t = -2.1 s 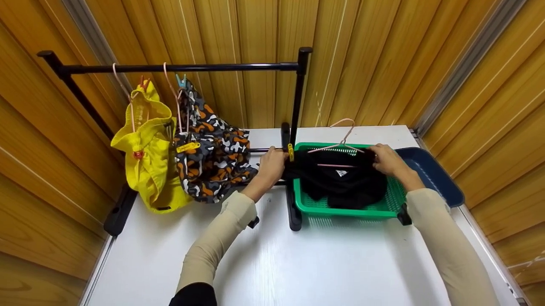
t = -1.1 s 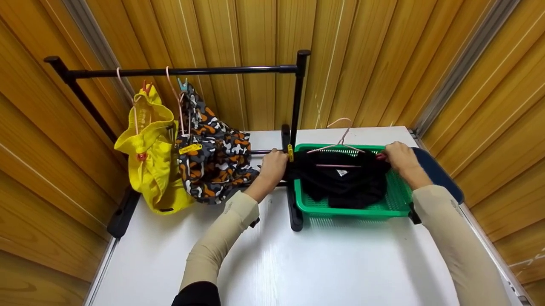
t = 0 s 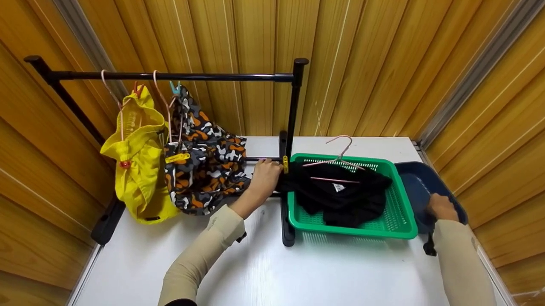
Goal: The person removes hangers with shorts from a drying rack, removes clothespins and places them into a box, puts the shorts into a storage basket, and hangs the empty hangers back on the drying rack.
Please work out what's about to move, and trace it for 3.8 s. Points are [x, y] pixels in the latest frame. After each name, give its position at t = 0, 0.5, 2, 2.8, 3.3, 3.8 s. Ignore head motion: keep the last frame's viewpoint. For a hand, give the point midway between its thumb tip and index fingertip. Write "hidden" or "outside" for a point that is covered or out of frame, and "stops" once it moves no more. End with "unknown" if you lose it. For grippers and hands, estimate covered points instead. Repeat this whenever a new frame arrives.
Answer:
yellow clothespin: [285, 164] [285, 164] [285, 166] [284, 167] [288, 165] [326, 155]

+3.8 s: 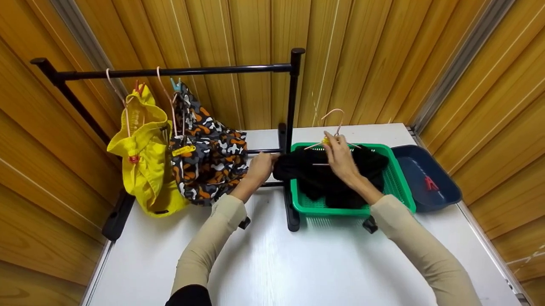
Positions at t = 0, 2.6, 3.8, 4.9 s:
yellow clothespin: [326, 140] [426, 186] stops
left hand: [280, 163] [281, 163] [309, 155] [305, 149]
right hand: [329, 140] [425, 171] [366, 152] [401, 148]

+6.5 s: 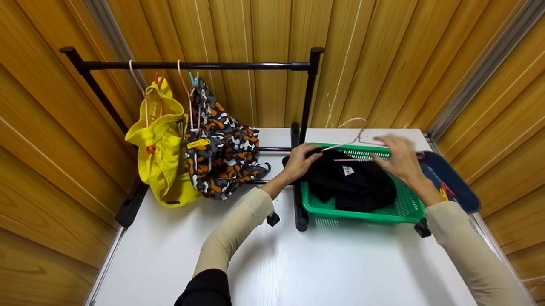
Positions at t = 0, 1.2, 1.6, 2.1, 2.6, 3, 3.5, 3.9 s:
pink wire hanger: [355, 148] [401, 157] [408, 152] [392, 161] [351, 161] [321, 137] [286, 109] hidden
left hand: [326, 153] [306, 146] [338, 173] [323, 185] [255, 70] [225, 67] [222, 73] unknown
right hand: [381, 150] [419, 169] [432, 168] [420, 179] [372, 179] [331, 160] [286, 127] unknown

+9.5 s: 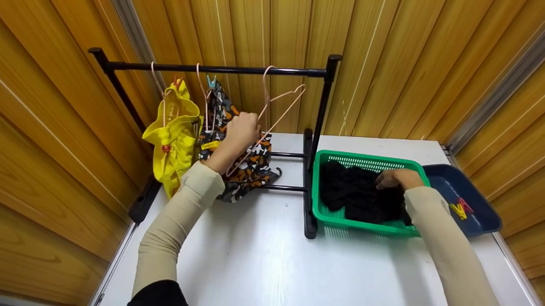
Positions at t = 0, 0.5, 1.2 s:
pink wire hanger: [267, 117] [289, 118] [288, 118]
pink wire hanger: [207, 102] [207, 102] [223, 100]
yellow clothespin: [209, 145] [209, 145] [232, 148]
teal clothespin: [211, 82] [211, 82] [226, 84]
left hand: [261, 127] [287, 125] [229, 118]
right hand: [382, 188] [374, 188] [318, 158]

